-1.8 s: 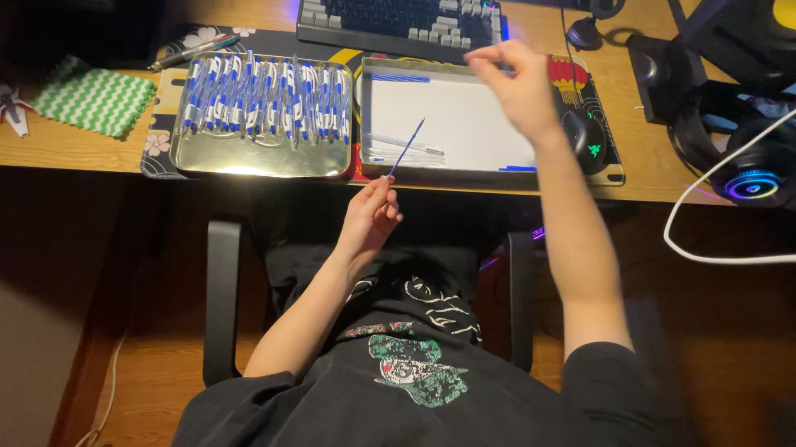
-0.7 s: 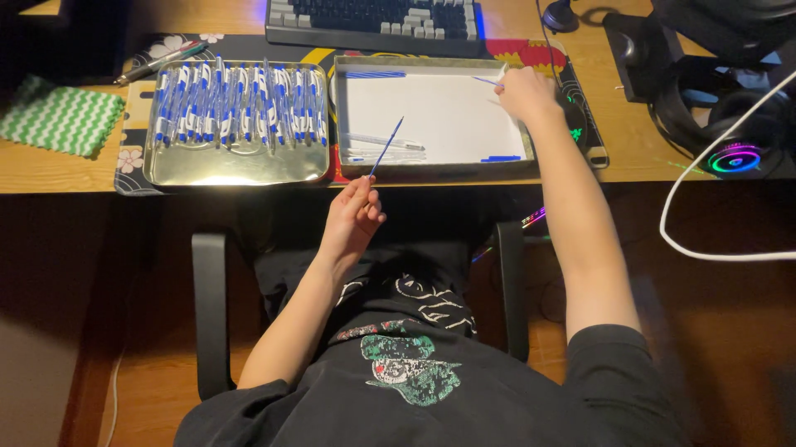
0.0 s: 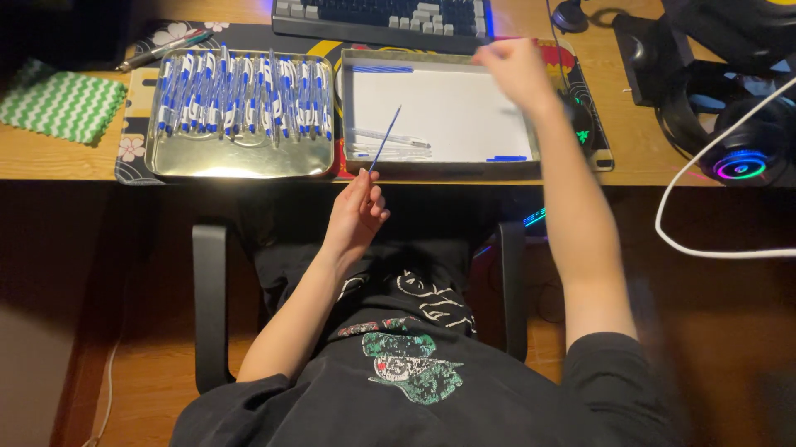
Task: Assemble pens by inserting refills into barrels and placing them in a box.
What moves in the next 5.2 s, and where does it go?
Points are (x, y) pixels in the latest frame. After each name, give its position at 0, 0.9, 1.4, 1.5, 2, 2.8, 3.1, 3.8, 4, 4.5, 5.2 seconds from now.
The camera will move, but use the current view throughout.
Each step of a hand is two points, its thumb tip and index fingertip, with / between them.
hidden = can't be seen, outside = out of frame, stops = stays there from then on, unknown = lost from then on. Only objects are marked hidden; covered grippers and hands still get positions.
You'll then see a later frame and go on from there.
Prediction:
blue ink refill: (384, 140) (364, 70) (365, 71) (366, 71) (368, 69) (368, 71) (378, 72) stops
blue ink refill: (455, 85) (376, 85) (370, 82) (373, 82) (380, 88) (381, 91) (383, 92) (531, 87) (535, 143) (506, 165) (451, 167)
left hand: (365, 170)/(378, 176) (372, 176)/(392, 188) (373, 177)/(388, 190) (373, 177)/(386, 190) (375, 178)/(386, 193) (375, 178)/(386, 193) (377, 178)/(387, 195) (262, 132)/(248, 130) (262, 137)/(248, 132) (253, 132)/(242, 130) (271, 160)/(273, 146)
right hand: (480, 56)/(472, 62) (383, 67)/(386, 65) (390, 85)/(371, 75) (396, 84)/(376, 72) (400, 88)/(376, 65) (399, 90)/(373, 64) (400, 91)/(376, 72) (524, 76)/(496, 76) (537, 130)/(504, 128) (504, 152)/(477, 156) (436, 169)/(415, 166)

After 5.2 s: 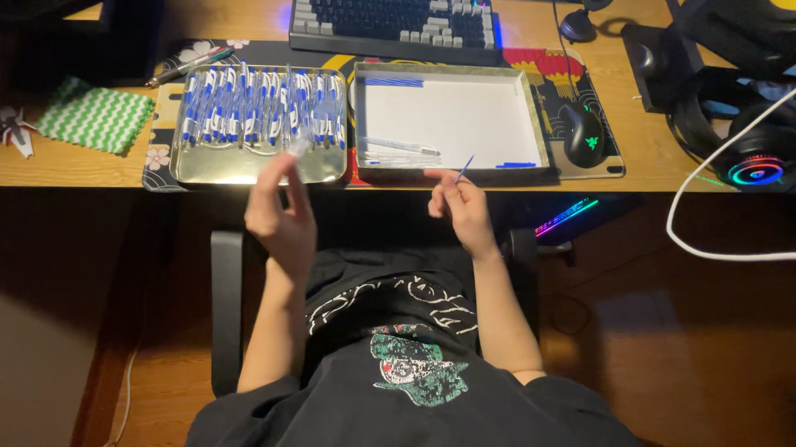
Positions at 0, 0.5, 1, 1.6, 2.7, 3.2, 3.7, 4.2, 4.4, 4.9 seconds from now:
blue ink refill: (461, 174) (486, 184) (467, 193) (438, 207) (449, 198) (454, 193) (459, 221) (526, 189) (526, 144) (521, 142)
clear pen barrel with white clip: (296, 151) (412, 179) (385, 178) (396, 188) (400, 200) (416, 200) (416, 208) (430, 215) (435, 217) (441, 227)
blue pen clicker: hidden (378, 181) (342, 171) (376, 183) (389, 185) (420, 194) (421, 205) (487, 176) (496, 170) (510, 159)
left hand: (290, 167)/(292, 153) (379, 188)/(380, 176) (362, 173)/(363, 160) (396, 189)/(397, 175) (409, 201)/(407, 192) (423, 212)/(418, 201) (421, 213)/(416, 204) (432, 223)/(438, 215) (434, 225)/(440, 218) (439, 235)/(443, 228)
right hand: (447, 176)/(426, 174) (454, 175)/(447, 168) (435, 179)/(423, 180) (417, 197)/(406, 190) (427, 195)/(417, 191) (431, 193)/(419, 186) (414, 210)/(415, 200) (481, 176)/(481, 170) (507, 143)/(506, 138) (516, 162)/(513, 161)

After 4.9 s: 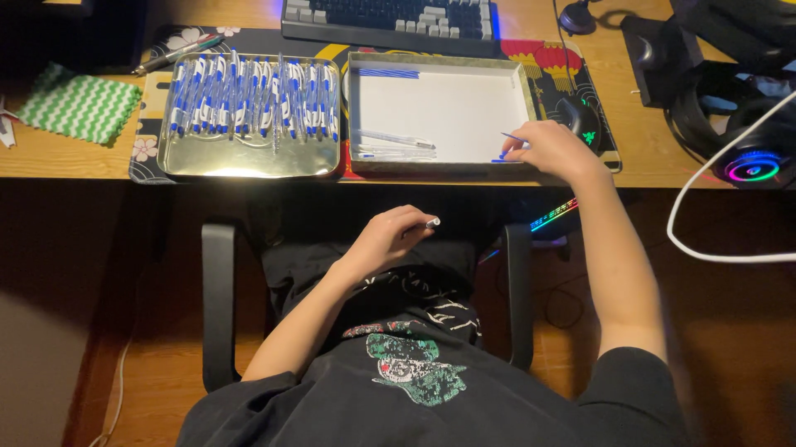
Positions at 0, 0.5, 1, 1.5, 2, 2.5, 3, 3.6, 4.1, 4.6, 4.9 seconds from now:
blue ink refill: (515, 138) (514, 125) (459, 205) (497, 164) (519, 113) (417, 112) (413, 109) (426, 94) (406, 111) (400, 112) (402, 103)
clear pen barrel with white clip: (432, 223) (425, 215) (419, 213) (441, 179) (481, 102) (408, 109) (403, 113) (413, 105) (395, 124) (389, 135) (390, 139)
blue ink refill: hidden hidden (422, 216) (438, 180) (426, 178) (446, 190) (444, 187) (443, 182) (441, 182) (444, 184) (419, 168)
left hand: (430, 231)/(434, 224) (425, 224)/(428, 213) (400, 192)/(401, 171) (404, 196)/(409, 195) (407, 202)/(417, 207) (418, 210)/(422, 221) (416, 208)/(420, 219) (414, 206)/(417, 217) (411, 204)/(416, 217) (413, 207)/(417, 218) (399, 196)/(408, 203)
right hand: (509, 158)/(507, 157) (507, 145)/(504, 141) (440, 216)/(431, 199) (452, 180)/(450, 163) (469, 114)/(464, 104) (405, 118)/(407, 114) (399, 118)/(397, 114) (418, 115)/(409, 102) (401, 126)/(399, 118) (392, 134)/(390, 127) (383, 121)/(383, 117)

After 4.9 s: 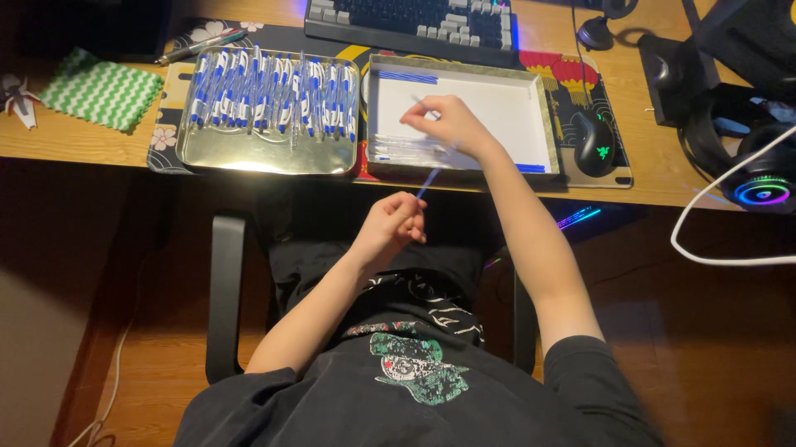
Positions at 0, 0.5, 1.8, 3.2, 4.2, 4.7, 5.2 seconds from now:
blue ink refill: (424, 106) (444, 100) hidden (397, 80) (447, 62) (519, 138) (513, 181)
blue ink refill: (437, 171) (405, 151) (414, 148) (395, 75) (409, 78) stops
left hand: (416, 198)/(424, 205) (395, 179)/(409, 188) (398, 181)/(410, 192) (381, 173)/(401, 186) (314, 118)/(322, 120) (303, 139)/(296, 125) (287, 134)/(285, 120)
right hand: (404, 123)/(404, 118) (409, 121)/(409, 111) (519, 55)/(518, 56) (417, 82)/(414, 84) (439, 64)/(434, 60) (491, 131)/(480, 128) (491, 174)/(480, 172)

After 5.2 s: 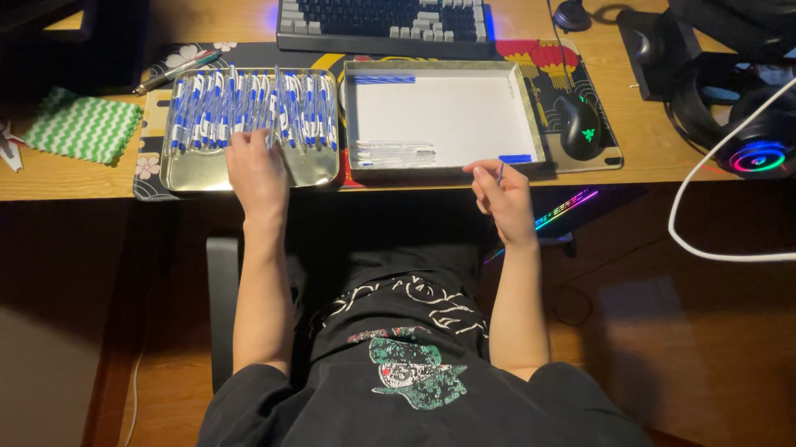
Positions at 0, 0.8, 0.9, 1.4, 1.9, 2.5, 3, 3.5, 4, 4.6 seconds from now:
blue ink refill: (500, 174) (490, 180) (489, 181) (483, 186) (472, 188) (458, 192) (434, 206) (441, 207) (468, 180) (452, 206)
clear pen barrel with white clip: hidden (270, 120) (323, 139) (432, 186) (416, 199) (394, 199) (388, 198) (393, 197) (398, 202) (408, 205)
blue pen clicker: hidden hidden hidden (458, 171) (428, 188) (377, 177) (358, 172) (374, 187) (393, 194) (415, 202)
left hand: (271, 149)/(267, 136) (275, 164)/(270, 134) (317, 176)/(313, 149) (406, 214)/(420, 194) (408, 209)/(423, 201) (399, 198)/(391, 187) (392, 190)/(381, 181) (405, 200)/(396, 186) (409, 208)/(401, 198) (412, 212)/(405, 204)
right hand: (477, 169)/(465, 168) (443, 184)/(436, 183) (441, 184)/(432, 183) (455, 173)/(453, 162) (424, 193)/(421, 185) (437, 183)/(417, 189) (420, 201)/(403, 198) (424, 200)/(406, 200) (451, 184)/(434, 177) (409, 206)/(411, 197)

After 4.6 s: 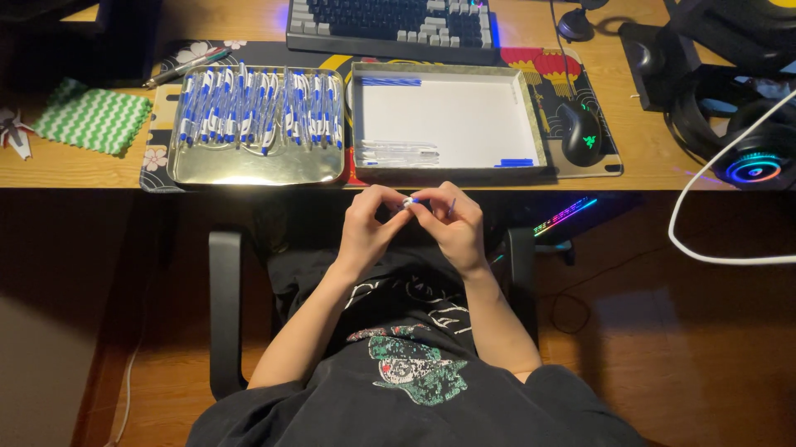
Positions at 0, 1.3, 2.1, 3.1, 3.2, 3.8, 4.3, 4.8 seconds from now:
blue ink refill: (451, 206) (529, 139) (515, 134) (446, 205) (444, 202) (483, 157) (559, 75) (438, 112)
clear pen barrel with white clip: (408, 204) (431, 213) (431, 212) (408, 202) (402, 196) (439, 168) (503, 80) (430, 113)
blue pen clicker: (415, 200) (508, 152) (514, 161) stops
blue ink refill: hidden hidden hidden (410, 204) (406, 198) (430, 177) (435, 179) (439, 188)
left hand: (412, 211)/(405, 203) (430, 224)/(430, 215) (428, 223)/(429, 214) (396, 193)/(383, 169) (392, 190)/(380, 169) (409, 201)/(416, 198) (415, 208)/(425, 212) (417, 213)/(427, 217)
right hand: (409, 205)/(412, 196) (518, 157)/(519, 156) (507, 157)/(513, 158) (429, 221)/(412, 197) (429, 214)/(411, 189) (437, 170)/(437, 157) (509, 63)/(503, 70) (427, 116)/(414, 97)

